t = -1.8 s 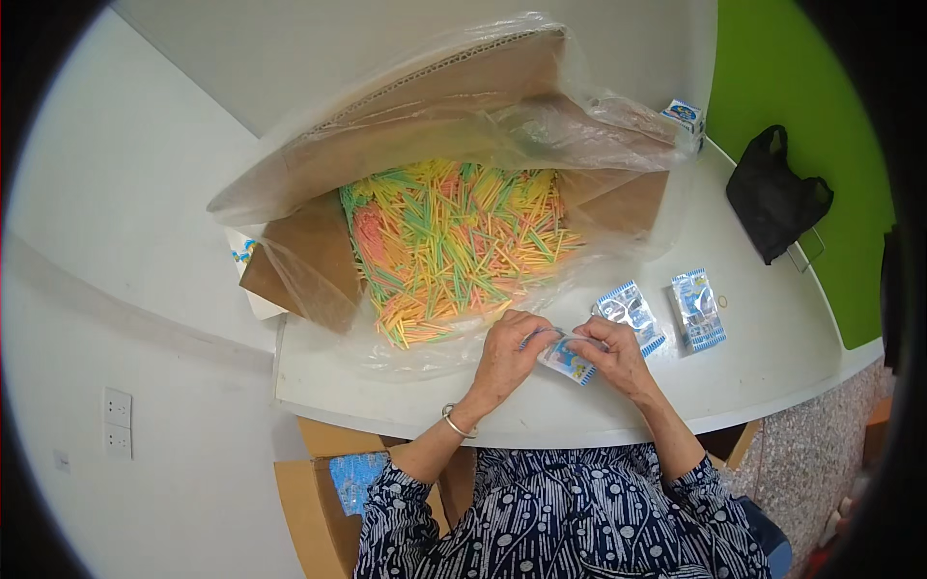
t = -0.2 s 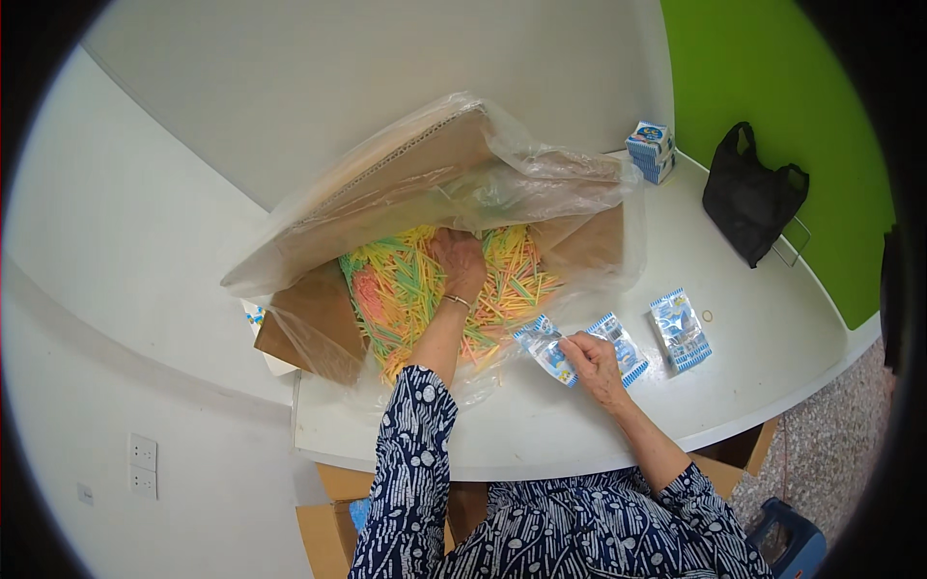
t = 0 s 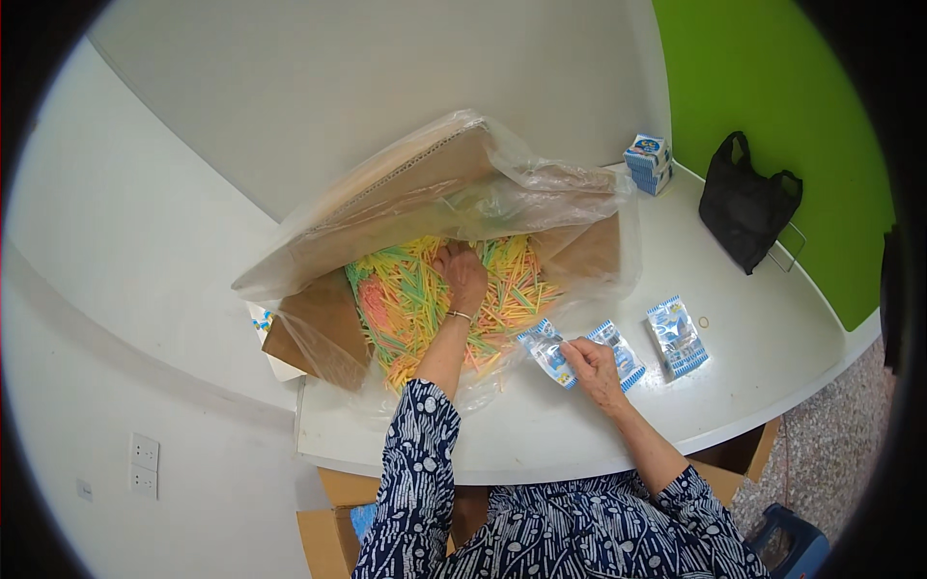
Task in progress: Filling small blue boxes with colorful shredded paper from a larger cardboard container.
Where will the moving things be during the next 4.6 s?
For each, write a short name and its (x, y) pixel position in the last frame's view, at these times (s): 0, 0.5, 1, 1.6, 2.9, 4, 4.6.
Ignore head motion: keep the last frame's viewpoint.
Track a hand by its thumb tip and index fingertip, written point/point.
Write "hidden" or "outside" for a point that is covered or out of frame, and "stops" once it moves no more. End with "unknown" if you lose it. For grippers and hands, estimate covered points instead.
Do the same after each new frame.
blue and clear plastic packet: (549, 353) (549, 319) (534, 305) (522, 364) (541, 349) (540, 347) (533, 353)
bunch of yellow sticks: hidden (464, 285) (499, 313) (463, 317) (546, 357) (543, 356) (537, 359)
left hand: (470, 256)/(465, 240) (458, 265)/(469, 270) (514, 304)/(519, 306) (459, 294)/(478, 296) (481, 355)/(478, 348) (472, 312)/(469, 312) (485, 304)/(474, 287)
right hand: (563, 348)/(562, 352) (555, 326)/(545, 333) (536, 308)/(523, 303) (536, 357)/(534, 371) (560, 343)/(549, 346) (557, 345)/(548, 344) (550, 349)/(543, 350)

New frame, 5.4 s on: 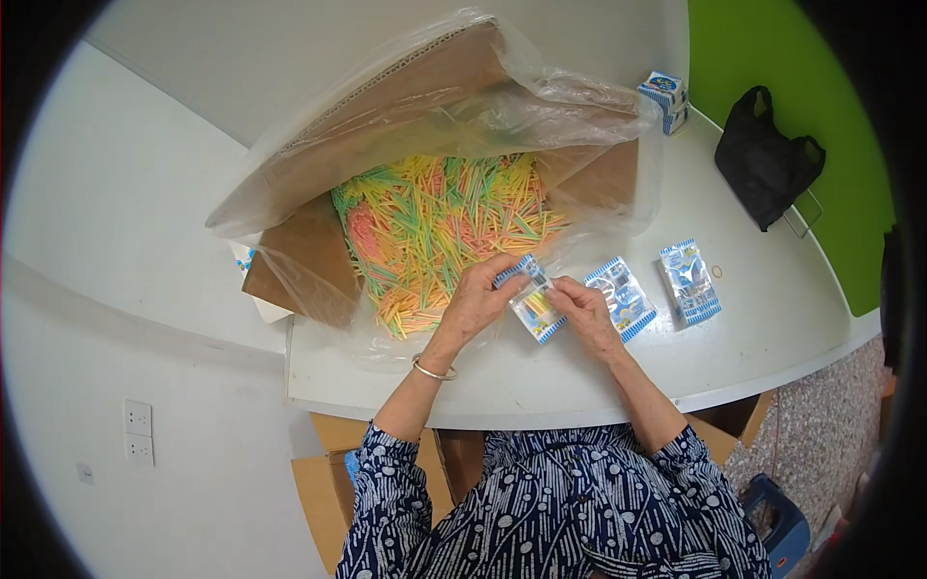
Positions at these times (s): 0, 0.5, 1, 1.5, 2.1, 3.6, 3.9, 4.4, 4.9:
blue and clear plastic packet: (532, 300) (525, 318) (499, 373) (495, 383) stops
blue and clear plastic packet: (621, 297) (621, 297) (621, 297) (607, 296) (561, 308) (573, 281) (553, 229) (518, 214) (486, 218)
bunch of yellow sticks: (535, 307) (529, 321) (500, 382) stops
bunch of multicolored sticks: hidden hidden hidden hidden hidden hidden (476, 208) (480, 226) (450, 218)
left hand: (524, 280)/(524, 271) (534, 304)/(530, 280) (504, 358)/(501, 333) (591, 290)/(579, 263) (558, 290)/(557, 284) (459, 172)/(443, 169) (472, 193)/(483, 194) (483, 216)/(482, 207) (432, 198)/(444, 197)
right hand: (548, 293)/(538, 288) (532, 328)/(527, 331) (593, 309)/(605, 284) (630, 291)/(636, 275) (578, 300)/(581, 308) (572, 284)/(570, 295) (549, 234)/(534, 233) (520, 215)/(510, 209) (521, 207)/(513, 207)

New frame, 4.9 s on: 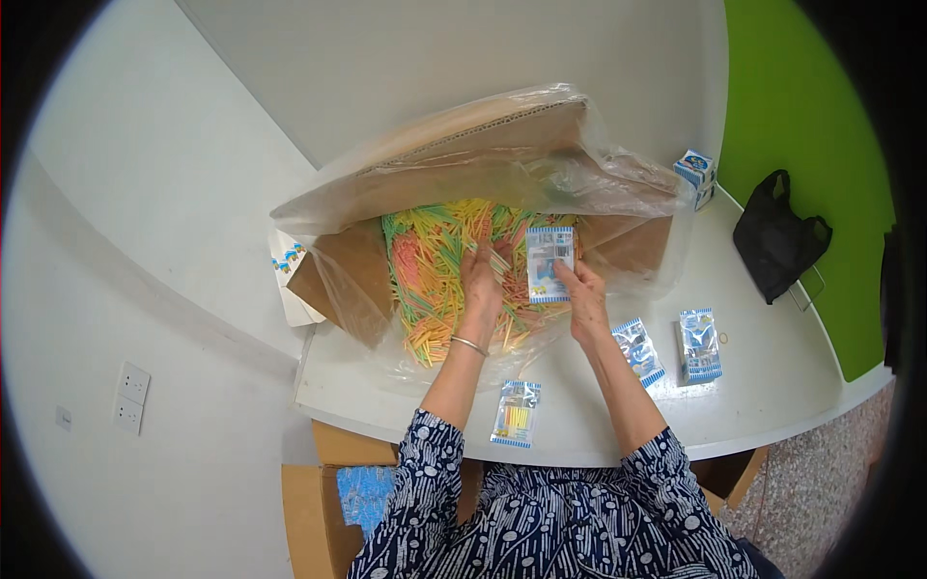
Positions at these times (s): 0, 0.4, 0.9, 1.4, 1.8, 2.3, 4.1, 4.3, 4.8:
blue and clear plastic packet: (549, 263) (557, 311) (567, 321) (566, 333) (558, 340) (529, 385) stops
blue and clear plastic packet: (637, 352) (637, 352) (637, 352) (637, 352) (637, 352) (637, 352) (602, 307) (580, 283) (586, 299)
bunch of multicolored sticks: (494, 261) (509, 256) (535, 273) (562, 342) (557, 351) (527, 395) stops
bunch of multicolored sticks: hidden hidden hidden hidden hidden hidden (532, 310) (562, 349) (546, 338)
left hand: (481, 239)/(491, 240) (495, 231)/(513, 230) (533, 261)/(551, 269) (552, 295)/(559, 282) (556, 322)/(556, 299) (535, 379)/(536, 359) (535, 297)/(539, 311) (572, 329)/(575, 342) (562, 327)/(566, 333)
right hand: (563, 261)/(554, 260) (565, 313)/(558, 320) (574, 324)/(564, 330) (570, 334)/(559, 334) (558, 346)/(550, 346) (586, 369)/(596, 343) (603, 306)/(595, 299) (584, 280)/(572, 277) (587, 296)/(581, 291)

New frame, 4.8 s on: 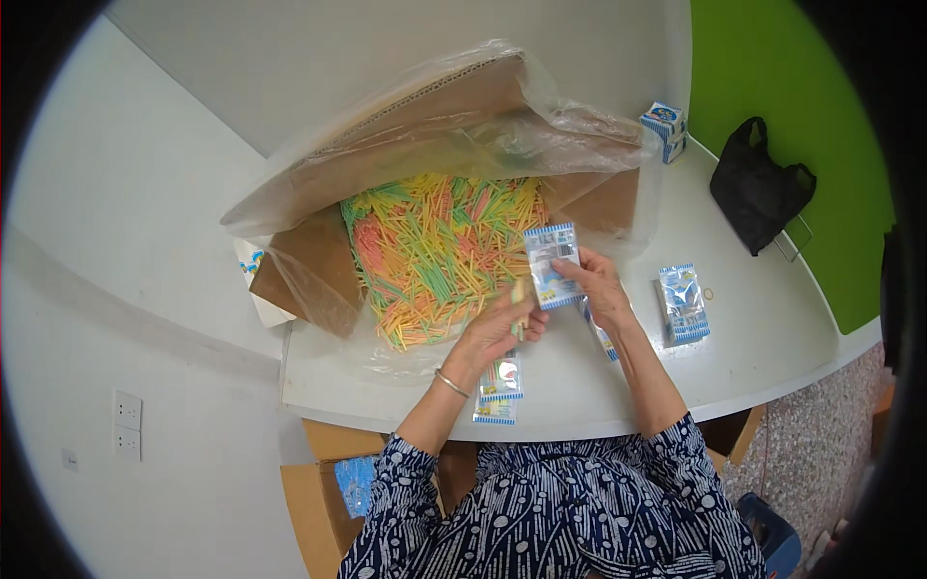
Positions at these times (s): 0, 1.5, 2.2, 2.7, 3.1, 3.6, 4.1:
blue and clear plastic packet: (555, 265) (549, 326) (538, 319) (538, 316) (533, 316) (537, 322) (536, 314)
bunch of multicolored sticks: (519, 310) (516, 280) (541, 328) (541, 324) (538, 326) (540, 330) (537, 323)
small bunch of green sticks: hidden hidden hidden hidden (445, 264) (513, 275) hidden
left hand: (533, 297)/(539, 302) (524, 272)/(548, 281) (441, 282)/(430, 291) (438, 283)/(433, 295) (455, 262)/(452, 266) (521, 287)/(514, 289) (518, 290)/(515, 278)
right hand: (556, 262)/(550, 257) (551, 329)/(542, 329) (543, 312)/(536, 313) (543, 311)/(538, 313) (539, 313)/(533, 314) (538, 316)/(531, 317) (540, 305)/(528, 307)

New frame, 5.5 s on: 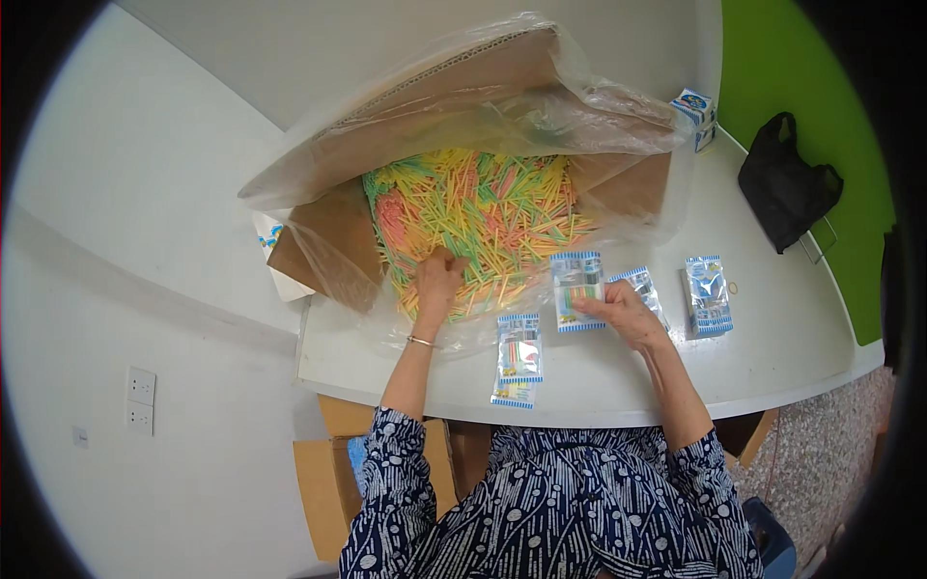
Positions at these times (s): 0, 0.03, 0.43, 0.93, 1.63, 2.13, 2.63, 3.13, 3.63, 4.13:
blue and clear plastic packet: (578, 291) (576, 293) (561, 299) (557, 317) (527, 353) stops
blue and clear plastic packet: (642, 294) (642, 294) (642, 294) (642, 294) (627, 306) (599, 300) (566, 320) (563, 312) (570, 300) (538, 217)
bunch of multicolored sticks: (581, 297) (579, 298) (562, 308) (556, 325) (529, 358) stops
left hand: (460, 261)/(450, 260) (465, 262)/(452, 262) (459, 249)/(448, 243) (542, 282)/(541, 282) (565, 310)/(553, 287) (583, 281)/(581, 274) (557, 296)/(552, 291) (455, 266)/(488, 241) (462, 251)/(477, 230) (502, 221)/(515, 217)
right hand: (576, 303)/(572, 306) (574, 304)/(570, 307) (560, 310)/(556, 317) (552, 327)/(555, 337) (641, 298)/(653, 292) (606, 298)/(615, 279) (576, 308)/(578, 313) (578, 304)/(584, 315) (583, 294)/(589, 310) (539, 220)/(527, 220)

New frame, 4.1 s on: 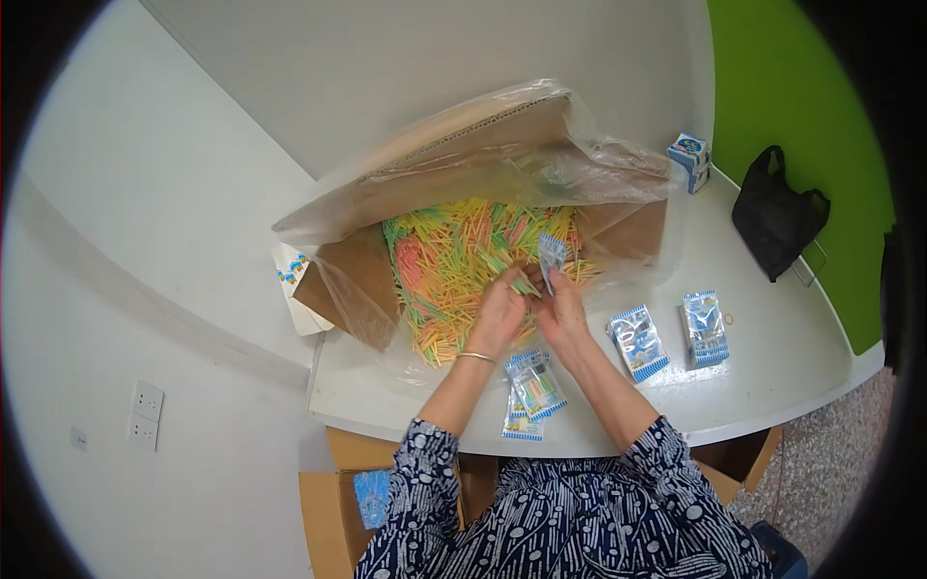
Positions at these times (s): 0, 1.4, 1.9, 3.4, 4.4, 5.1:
blue and clear plastic packet: (550, 262) (560, 307) (565, 325) (533, 296) (557, 333) (536, 372)
bunch of green and yellow sticks: (505, 271) (488, 260) (526, 268) (534, 303) (557, 343) (539, 376)
left hand: (516, 267)/(528, 263) (505, 255)/(507, 259) (537, 254)/(559, 267) (491, 249)/(484, 236) (559, 319)/(559, 295) (453, 299)/(452, 274)
right hand: (550, 265)/(539, 266) (572, 302)/(568, 312) (575, 320)/(568, 326) (547, 291)/(539, 290) (562, 346)/(562, 350) (647, 336)/(656, 328)

